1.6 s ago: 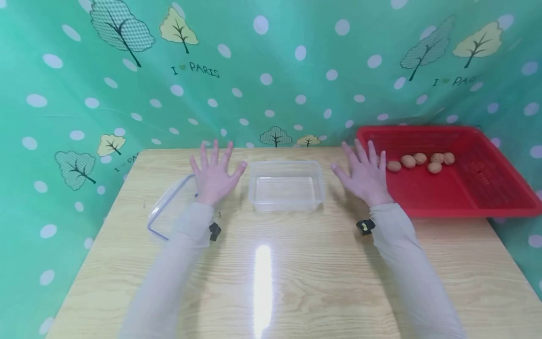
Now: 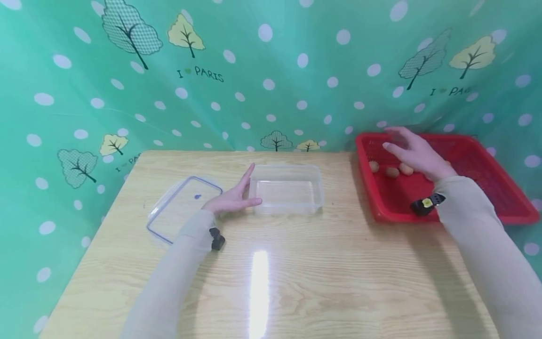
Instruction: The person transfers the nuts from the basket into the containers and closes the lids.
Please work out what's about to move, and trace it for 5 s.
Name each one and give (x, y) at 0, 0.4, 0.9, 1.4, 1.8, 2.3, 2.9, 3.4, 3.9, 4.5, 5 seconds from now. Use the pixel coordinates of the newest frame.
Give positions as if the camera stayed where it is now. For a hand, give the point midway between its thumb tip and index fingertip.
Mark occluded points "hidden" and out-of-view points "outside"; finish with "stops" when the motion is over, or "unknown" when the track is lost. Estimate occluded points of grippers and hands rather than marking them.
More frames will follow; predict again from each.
brown walnut: (373, 167) (373, 167) (373, 167) (373, 167) (372, 166) (371, 166) (373, 157) (377, 152) (379, 151) (367, 151) (347, 157)
right hand: (384, 139) (380, 148) (376, 152) (374, 162) (369, 166) (370, 166) (373, 156) (378, 151) (380, 149) (367, 149) (348, 155)

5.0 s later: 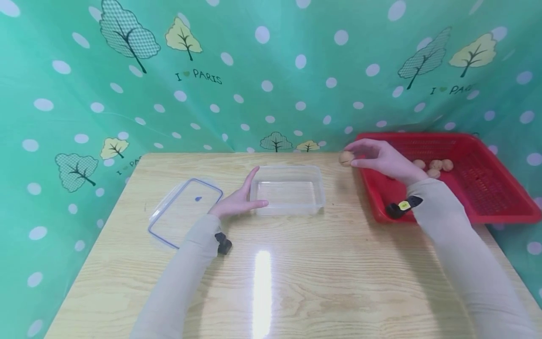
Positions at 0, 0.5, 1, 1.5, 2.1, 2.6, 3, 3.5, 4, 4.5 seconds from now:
brown walnut: (346, 158) (330, 162) (310, 169) (286, 181) (274, 191) (266, 197) hidden hidden hidden hidden
right hand: (347, 156) (331, 159) (309, 167) (284, 181) (271, 190) (261, 196) (262, 200) (262, 197) (269, 187) (290, 186)

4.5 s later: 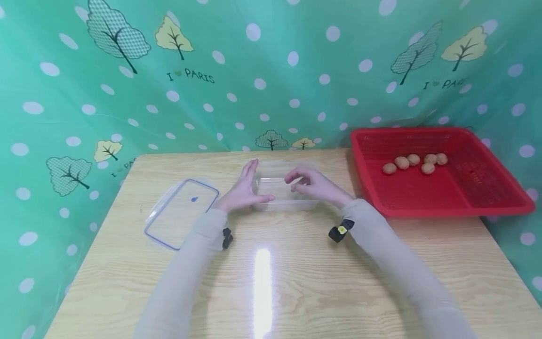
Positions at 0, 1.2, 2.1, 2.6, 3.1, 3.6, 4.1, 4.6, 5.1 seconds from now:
right hand: (286, 185) (319, 181) (356, 160) (369, 153) (375, 150) (381, 149) (387, 150) (390, 156) (389, 160)

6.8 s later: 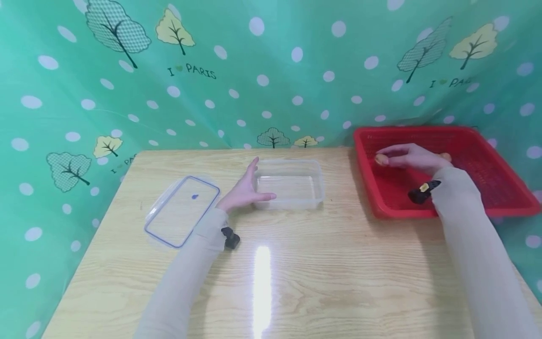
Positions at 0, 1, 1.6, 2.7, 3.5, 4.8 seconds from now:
brown walnut: (381, 160) (368, 150) (358, 150) (306, 165) (289, 180) (265, 186)
right hand: (381, 161) (367, 149) (357, 148) (304, 163) (285, 179) (259, 185)

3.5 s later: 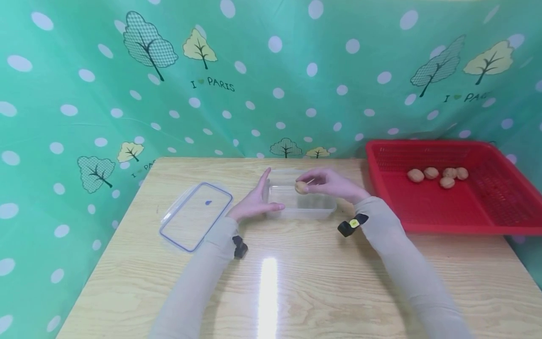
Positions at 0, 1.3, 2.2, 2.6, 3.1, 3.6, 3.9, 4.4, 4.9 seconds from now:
brown walnut: (302, 187) (278, 193) stops
right hand: (297, 187) (272, 192) (274, 196) (272, 196) (275, 193) (285, 189) (290, 188) (302, 185) (314, 179)

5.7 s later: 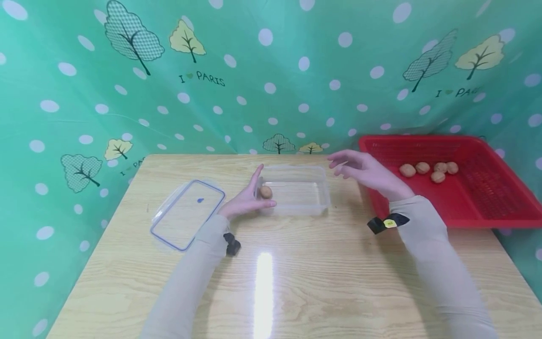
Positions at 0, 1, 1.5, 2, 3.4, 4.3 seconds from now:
right hand: (331, 164) (365, 151) (379, 151) (388, 152) (404, 158) (406, 167)

